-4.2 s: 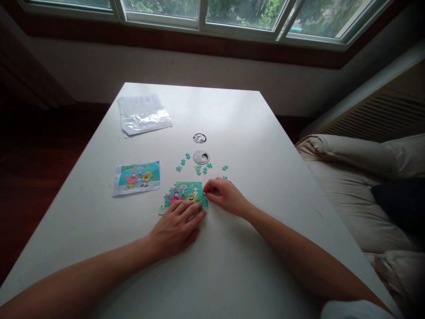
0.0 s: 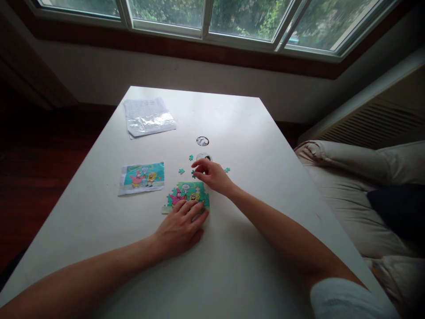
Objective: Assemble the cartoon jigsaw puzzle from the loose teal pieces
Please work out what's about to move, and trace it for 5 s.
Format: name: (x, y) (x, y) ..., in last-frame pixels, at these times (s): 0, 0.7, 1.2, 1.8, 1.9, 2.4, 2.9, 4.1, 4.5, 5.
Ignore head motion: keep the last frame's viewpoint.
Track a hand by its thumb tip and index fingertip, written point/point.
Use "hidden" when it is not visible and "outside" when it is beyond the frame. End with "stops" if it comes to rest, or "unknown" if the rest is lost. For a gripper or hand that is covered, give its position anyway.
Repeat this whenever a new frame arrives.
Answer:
teal puzzle piece: (194, 174) (206, 188) (206, 188) (206, 190) (206, 190) (206, 190) hidden hidden hidden hidden
teal puzzle piece: (181, 171) (181, 171) (181, 171) (181, 171) (181, 171) (181, 171) (181, 172) (207, 183) stops
right hand: (195, 175)/(193, 170) (209, 188)/(209, 189) (208, 187)/(208, 189) (208, 190)/(208, 191) (208, 190)/(208, 191) (207, 189)/(208, 191) (183, 173)/(188, 169) (211, 184)/(208, 184) (212, 184)/(210, 185) (212, 189)/(208, 189)

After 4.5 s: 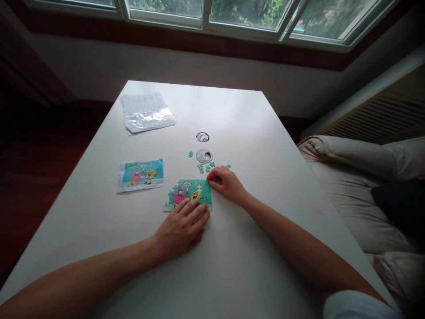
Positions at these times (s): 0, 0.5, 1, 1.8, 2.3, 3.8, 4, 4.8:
partly assembled cartoon jigsaw puzzle: (189, 195) (189, 195) (189, 195) (201, 192) (206, 193) (211, 196) (215, 199) (217, 200)
teal puzzle piece: (228, 176) (228, 176) (228, 176) (228, 176) (231, 175) (240, 174) stops
teal puzzle piece: hidden hidden hidden (223, 178) (227, 174) (234, 172) stops
left hand: (201, 228)/(210, 216) (202, 229)/(210, 216) (203, 228)/(210, 216) (199, 223)/(205, 211) (197, 222)/(205, 212) (188, 174)/(190, 177) (194, 168)/(196, 171) (189, 160)/(190, 152)
right hand: (212, 181)/(209, 183) (212, 186)/(207, 186) (210, 191)/(207, 191) (235, 167)/(231, 169) (228, 177)/(225, 173) (219, 193)/(216, 188) (224, 197)/(221, 191) (226, 196)/(223, 191)

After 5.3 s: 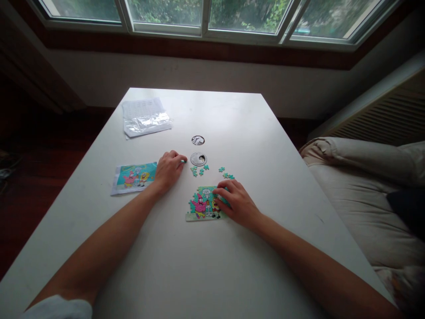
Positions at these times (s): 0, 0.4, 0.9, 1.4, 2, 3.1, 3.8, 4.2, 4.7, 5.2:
teal puzzle piece: (206, 167) (206, 167) (206, 167) (206, 167) (206, 167) hidden (200, 178) stops
left hand: (182, 163)/(187, 161) (183, 165)/(188, 163) (182, 166)/(183, 161) (185, 165)/(182, 161) (183, 164)/(182, 162) (204, 180)/(211, 172) (204, 183)/(200, 178) (195, 174)/(204, 173) (196, 174)/(204, 175) (199, 178)/(200, 176)

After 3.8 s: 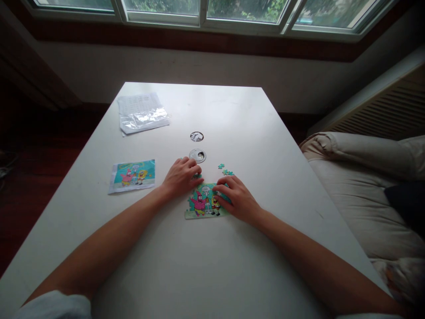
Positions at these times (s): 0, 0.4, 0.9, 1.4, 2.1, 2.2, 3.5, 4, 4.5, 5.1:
teal puzzle piece: (199, 175) (199, 172) (199, 174) (199, 174) (196, 176) (195, 176) (188, 203) (189, 205) stops
left hand: (203, 180)/(199, 176) (194, 172)/(203, 171) (194, 172)/(203, 172) (198, 175)/(199, 173) (194, 176)/(195, 176) (192, 175)/(194, 176) (186, 205)/(187, 205) (188, 209)/(190, 205) (188, 211)/(191, 208) (188, 217)/(192, 216)

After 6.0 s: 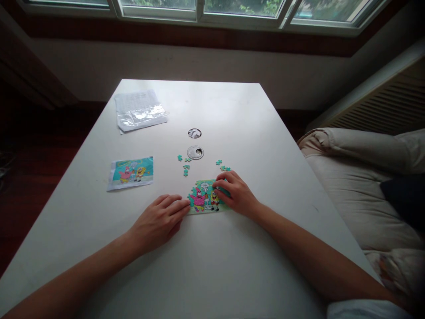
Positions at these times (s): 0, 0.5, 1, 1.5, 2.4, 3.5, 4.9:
teal puzzle piece: (228, 169) (228, 169) (228, 171) (231, 174) (233, 180) (234, 176) (199, 188)
left hand: (179, 218)/(193, 211) (179, 216)/(192, 209) (181, 215)/(192, 208) (180, 208)/(189, 203) (178, 202)/(184, 199) (178, 202)/(184, 200) (185, 221)/(193, 217)
right hand: (216, 191)/(213, 189) (235, 169)/(232, 169) (232, 173)/(228, 170) (234, 176)/(234, 174) (234, 182)/(235, 182) (235, 178)/(235, 175) (204, 191)/(201, 187)

